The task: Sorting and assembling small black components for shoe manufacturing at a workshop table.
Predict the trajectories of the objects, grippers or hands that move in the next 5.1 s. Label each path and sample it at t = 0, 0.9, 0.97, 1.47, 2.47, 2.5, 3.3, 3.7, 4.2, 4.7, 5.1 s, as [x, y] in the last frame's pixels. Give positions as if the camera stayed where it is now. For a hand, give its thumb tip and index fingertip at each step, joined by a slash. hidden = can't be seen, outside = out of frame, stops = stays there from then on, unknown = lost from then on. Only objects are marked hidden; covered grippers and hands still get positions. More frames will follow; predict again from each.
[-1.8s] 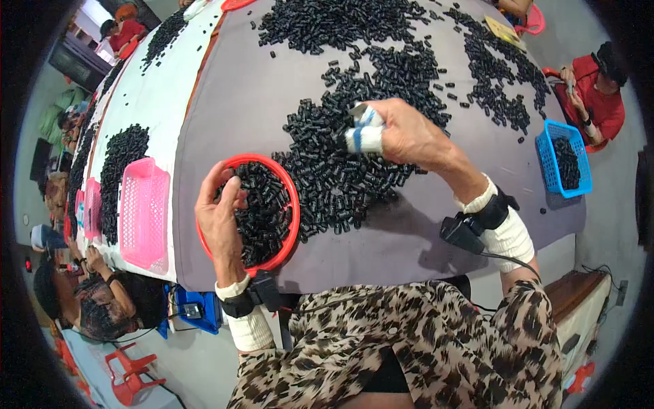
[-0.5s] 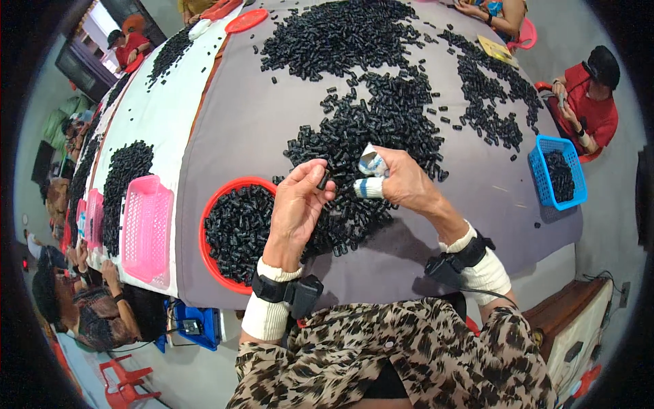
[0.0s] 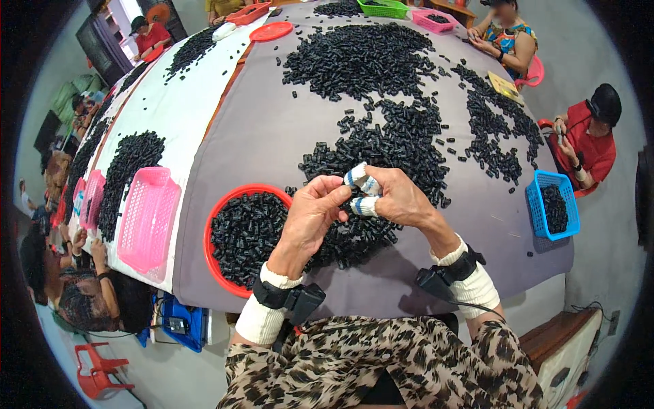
small trimming knife with white and blue wrapped handle: [368, 184] [377, 181] [378, 181] [375, 185] [367, 176] [368, 175] [365, 176] [362, 174] [347, 165] [342, 169] [343, 170]
small black cylindrical component: [345, 194] [341, 190] [344, 190] [347, 190] [329, 182] [330, 183] [339, 184] [335, 179] [325, 176] [328, 181] [330, 182]
left hand: [344, 185]/[343, 182] [330, 186]/[335, 172] [331, 186]/[336, 172] [338, 188]/[342, 168] [313, 174]/[330, 169] [313, 174]/[330, 170] [333, 183]/[337, 170] [324, 177]/[334, 161] [310, 174]/[320, 155] [314, 174]/[325, 158] [319, 173]/[330, 157]
right hand: [356, 203]/[353, 189] [351, 206]/[356, 185] [352, 205]/[355, 183] [352, 209]/[352, 181] [343, 200]/[353, 182] [342, 201]/[353, 181] [344, 197]/[344, 171] [339, 187]/[344, 164] [330, 201]/[343, 183] [327, 205]/[342, 186] [332, 201]/[344, 186]

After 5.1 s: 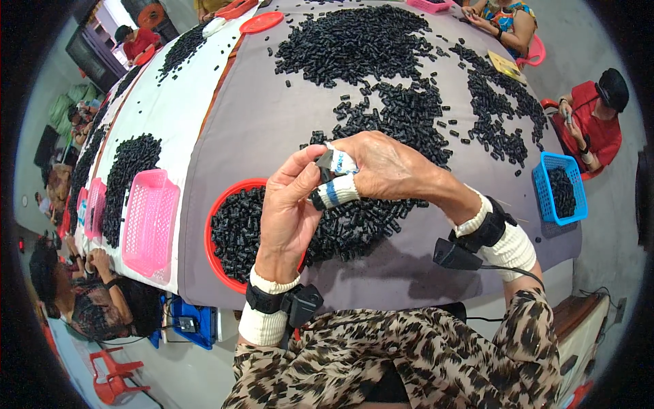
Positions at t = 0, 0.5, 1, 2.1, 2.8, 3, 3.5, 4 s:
small trimming knife with white and blue wrapped handle: [337, 161] [344, 155] [343, 160] [346, 156] [341, 165] [341, 169] [380, 150] [378, 163]
left hand: [311, 166]/[322, 147] [307, 163]/[319, 144] [312, 165]/[324, 147] [311, 159]/[325, 147] [313, 162]/[325, 150] [297, 165]/[308, 153] [339, 213]/[335, 207] [338, 204]/[329, 200]
right hand: [327, 194]/[340, 177] [333, 193]/[341, 178] [333, 195]/[341, 179] [333, 190]/[344, 172] [332, 193]/[343, 180] [335, 194]/[346, 184] [382, 168]/[387, 174] [369, 182]/[374, 180]

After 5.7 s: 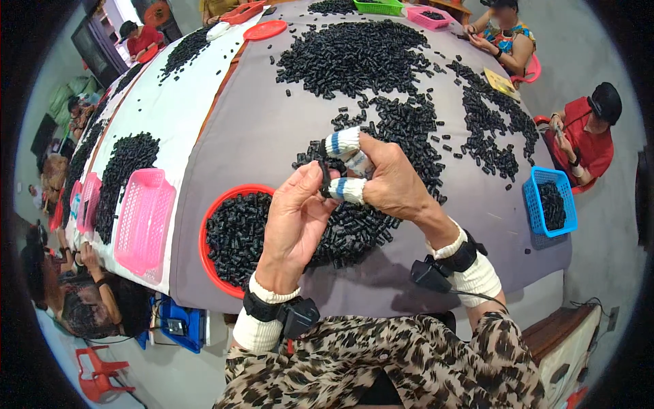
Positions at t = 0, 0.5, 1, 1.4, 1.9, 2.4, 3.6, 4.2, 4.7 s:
small trimming knife with white and blue wrapped handle: [358, 163] [362, 165] [369, 165] [369, 167] [362, 171] [362, 171] [339, 166] [348, 159] [347, 167]
small black cylindrical component: [325, 174] [331, 175] [337, 173] [333, 175] [337, 176] [339, 175] [325, 177] [326, 172] [331, 176]
left hand: [306, 167]/[321, 163] [314, 171]/[329, 168] [320, 169]/[333, 164] [319, 172]/[330, 158] [322, 168]/[329, 164] [323, 170]/[333, 162] [309, 170]/[319, 151] [309, 167]/[324, 150] [317, 168]/[329, 152]
right hand: [337, 185]/[333, 157] [336, 182]/[336, 157] [338, 190]/[337, 155] [338, 193]/[337, 151] [335, 193]/[332, 159] [335, 193]/[337, 161] [327, 201]/[337, 182] [332, 195]/[339, 179] [338, 199]/[347, 181]

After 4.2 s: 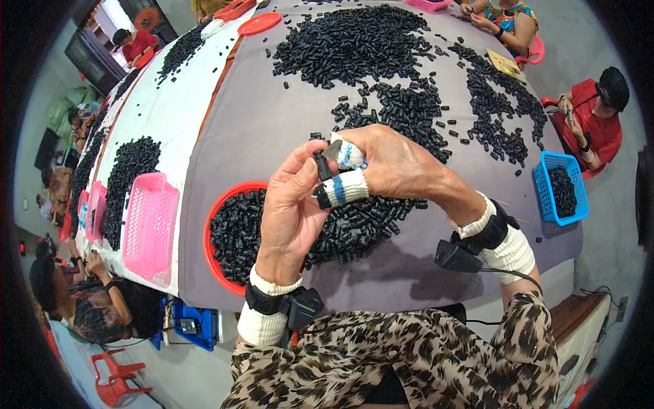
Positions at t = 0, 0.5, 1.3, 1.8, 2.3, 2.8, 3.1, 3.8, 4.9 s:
small trimming knife with white and blue wrapped handle: [344, 152] [345, 160] [358, 149] [359, 154] [356, 156] [348, 160] [346, 161] [342, 168] [349, 167]
small black cylindrical component: [322, 167] [327, 171] [333, 164] [333, 167] [330, 169] [332, 173] [332, 175] [329, 180] [336, 179]
left hand: [303, 163]/[319, 143] [312, 163]/[324, 145] [321, 168]/[331, 143] [313, 162]/[327, 146] [311, 160]/[328, 146] [316, 159]/[330, 147] [313, 162]/[329, 149] [317, 161]/[329, 154] [319, 165]/[333, 155]
right hand: [329, 191]/[337, 173] [335, 196]/[346, 175] [338, 184]/[353, 163] [339, 183]/[347, 175] [337, 186]/[346, 175] [332, 194]/[345, 176] [334, 194]/[343, 177] [333, 197]/[335, 182] [336, 203]/[344, 184]

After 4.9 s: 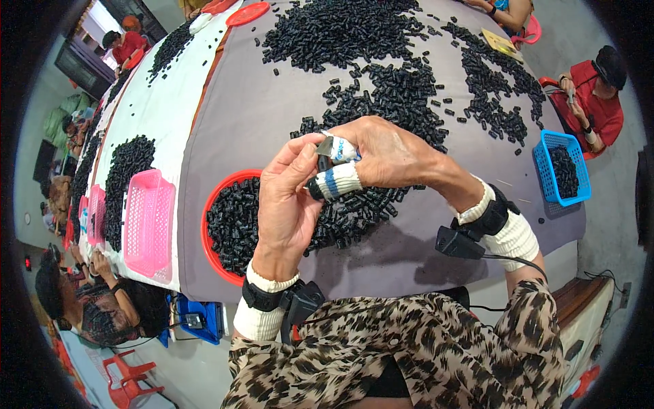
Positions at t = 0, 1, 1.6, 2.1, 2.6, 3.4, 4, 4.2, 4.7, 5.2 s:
small trimming knife with white and blue wrapped handle: [337, 148] [339, 142] [335, 149] [335, 151] [340, 144] [336, 149] [338, 146] [332, 150] [319, 157] [320, 159]
small black cylindrical component: [323, 162] [322, 158] [319, 162] [321, 164] [318, 156] [319, 163] [316, 158] [322, 163] [303, 172] [304, 173]
left hand: [304, 147]/[319, 137] [311, 151]/[320, 137] [298, 150]/[313, 141] [305, 148]/[318, 139] [297, 149]/[314, 137] [300, 152]/[314, 140] [298, 148]/[312, 138] [311, 155]/[317, 142] [284, 159]/[299, 149] [287, 160]/[301, 151]
right hand: [324, 187]/[333, 167] [321, 182]/[332, 161] [320, 185]/[330, 169] [325, 184]/[329, 171] [323, 184]/[336, 165] [326, 184]/[334, 166] [321, 183]/[332, 162] [320, 186]/[329, 166] [309, 193]/[319, 174] [312, 193]/[313, 174]

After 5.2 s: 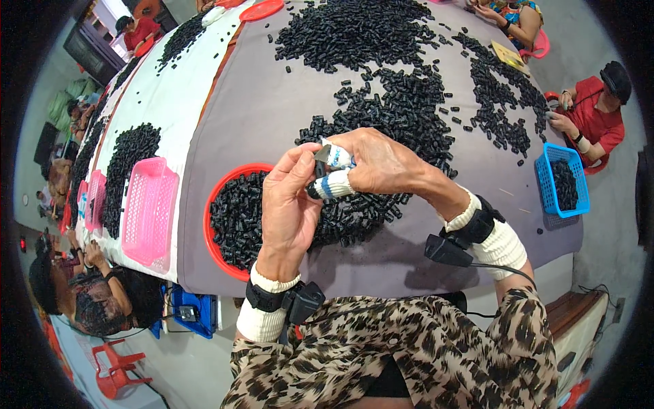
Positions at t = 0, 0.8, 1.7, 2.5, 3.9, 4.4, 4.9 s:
small trimming knife with white and blue wrapped handle: [334, 155] [340, 151] [359, 130] [403, 153] [327, 135] [332, 144] [342, 135]
left hand: [303, 154]/[317, 146] [304, 149]/[320, 142] [229, 183]/[230, 175] [365, 204]/[365, 198] [290, 141]/[305, 126] [302, 143]/[312, 131] [297, 140]/[312, 129]
right hand: [325, 188]/[326, 170] [330, 184]/[338, 169] [359, 150]/[365, 156] [410, 175]/[398, 173] [314, 176]/[327, 152] [318, 177]/[329, 158] [324, 175]/[332, 154]

